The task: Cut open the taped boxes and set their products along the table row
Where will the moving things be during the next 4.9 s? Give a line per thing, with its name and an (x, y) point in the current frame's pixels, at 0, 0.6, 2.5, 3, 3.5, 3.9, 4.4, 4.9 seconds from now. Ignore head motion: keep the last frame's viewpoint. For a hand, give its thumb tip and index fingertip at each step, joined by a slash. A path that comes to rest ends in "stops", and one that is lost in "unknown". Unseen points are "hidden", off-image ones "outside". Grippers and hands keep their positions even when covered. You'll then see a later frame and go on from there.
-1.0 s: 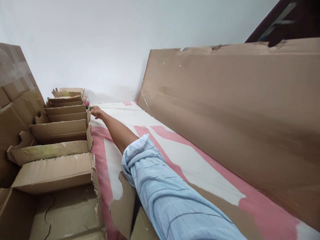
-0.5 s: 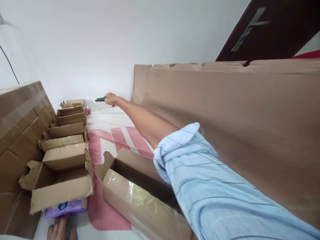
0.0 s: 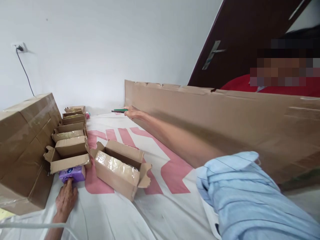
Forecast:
green utility knife: (122, 111) (157, 150) (162, 205) (156, 191) (161, 192) stops
open empty cardboard box: (119, 168) (119, 168) (112, 165) (114, 167) stops
left hand: (73, 189)/(72, 181) (72, 193)/(71, 185) (84, 227)/(86, 218) (108, 237)/(108, 218) outside/(108, 232) outside outside outside
right hand: (123, 115)/(120, 114) (160, 158)/(152, 149) (132, 177)/(128, 163) (159, 194)/(150, 187) (162, 192)/(156, 181) (164, 196)/(158, 183) (163, 194)/(159, 182) (163, 192)/(158, 181)

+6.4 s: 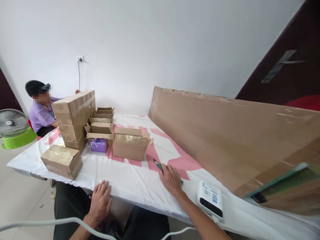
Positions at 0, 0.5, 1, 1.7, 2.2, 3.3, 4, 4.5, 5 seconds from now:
taped cardboard box for meal packets: (62, 162) (63, 160) (92, 166) (96, 166) (106, 170) (106, 167) (106, 167) (106, 168) (102, 169)
left hand: (108, 197)/(113, 189) (52, 151)/(45, 151) (81, 161)/(77, 158) (83, 164)/(80, 159) (86, 164)/(87, 162) (92, 162)/(91, 158) (90, 160)/(92, 158) (91, 165)/(91, 161) (86, 165)/(88, 161)
right hand: (162, 169)/(160, 165) (161, 169)/(160, 165) (162, 169)/(160, 163) (141, 171)/(142, 161) (123, 178)/(123, 161) (121, 175)/(122, 159) (167, 176)/(167, 172) (168, 176)/(165, 174) unknown

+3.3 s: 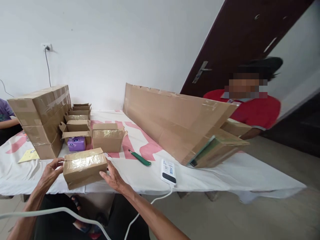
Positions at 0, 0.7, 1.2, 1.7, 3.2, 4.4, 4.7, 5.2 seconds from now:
green utility knife: (140, 159) (138, 158) (139, 159) hidden (68, 166) (78, 161) (95, 155) (120, 151)
taped cardboard box for meal packets: (86, 168) (86, 168) (87, 169) (83, 170) (84, 176) (83, 175) stops
left hand: (69, 166)/(68, 161) (67, 165)/(69, 161) (68, 169)/(68, 165) (62, 171)/(65, 165) (60, 181)/(63, 172) (59, 179)/(63, 170) (58, 179)/(62, 169) (57, 177)/(62, 166)
right hand: (101, 172)/(101, 156) (140, 163)/(140, 160) (141, 163)/(138, 162) unknown

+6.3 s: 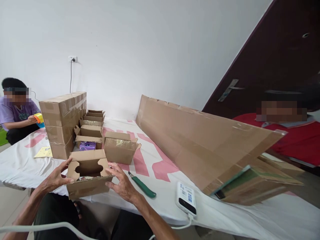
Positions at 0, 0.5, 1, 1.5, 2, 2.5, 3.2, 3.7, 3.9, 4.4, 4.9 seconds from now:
taped cardboard box for meal packets: (89, 177) (90, 178) (89, 177) (89, 176) (90, 177) (90, 182) (91, 184) (90, 187) (90, 188) (90, 180) (91, 177)
bunch of white Super Meal packets: (88, 178) (88, 178) (88, 178) (88, 178) (88, 178) (88, 178) (88, 178) (88, 178) (80, 188) (80, 180) (84, 174)
left hand: (73, 179)/(73, 158) (77, 177)/(75, 158) (83, 173)/(77, 159) (69, 163)/(69, 155) (74, 179)/(69, 167) (76, 190)/(72, 165) (78, 196)/(73, 168) (78, 200)/(72, 171) (78, 201)/(72, 171) (78, 193)/(73, 167) (78, 188)/(74, 164)
right hand: (104, 184)/(103, 170) (109, 187)/(105, 172) (102, 175)/(100, 168) (112, 164)/(107, 157) (113, 169)/(112, 162) (113, 176)/(111, 169) (114, 179)/(109, 169) (98, 183)/(94, 177) (92, 192)/(90, 183) (94, 181)/(93, 183) (93, 179)/(93, 176)

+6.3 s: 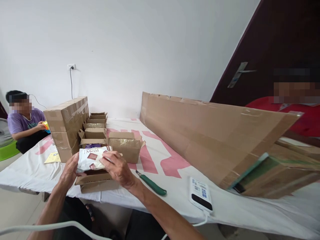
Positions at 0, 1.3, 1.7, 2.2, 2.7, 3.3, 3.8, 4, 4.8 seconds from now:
bunch of white Super Meal packets: (94, 159) (94, 159) (88, 151) (93, 154) (93, 153) (95, 152) (95, 149) (94, 147) (94, 143)
left hand: (81, 156)/(84, 153) (85, 175)/(80, 145) (80, 151)/(80, 155) (85, 154)/(86, 153) (84, 155)/(84, 152) (80, 151)/(82, 148) (90, 159)/(88, 150) (89, 157)/(87, 148) (89, 151)/(88, 143)

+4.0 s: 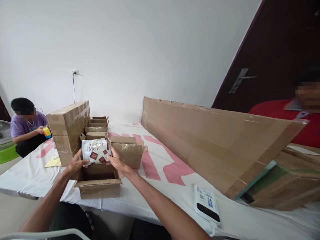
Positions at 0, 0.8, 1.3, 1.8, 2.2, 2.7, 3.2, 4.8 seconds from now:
taped cardboard box for meal packets: (99, 183) (99, 183) (99, 183) (99, 183) (99, 175) (117, 190) (117, 184) (117, 184)
bunch of white Super Meal packets: (96, 151) (96, 147) (95, 140) (95, 131) (130, 144) (144, 154) (127, 153) (64, 154)
left hand: (91, 161)/(89, 152) (90, 155)/(90, 147) (90, 147)/(88, 138) (90, 141)/(87, 133) (101, 191)/(105, 172) (122, 231)/(126, 197) (116, 164)/(108, 148) (66, 159)/(59, 156)
right hand: (106, 158)/(106, 144) (104, 151)/(103, 142) (104, 144)/(104, 134) (104, 138)/(104, 127) (134, 150)/(134, 147) (150, 160)/(147, 155) (136, 158)/(133, 156) (135, 156)/(135, 150)

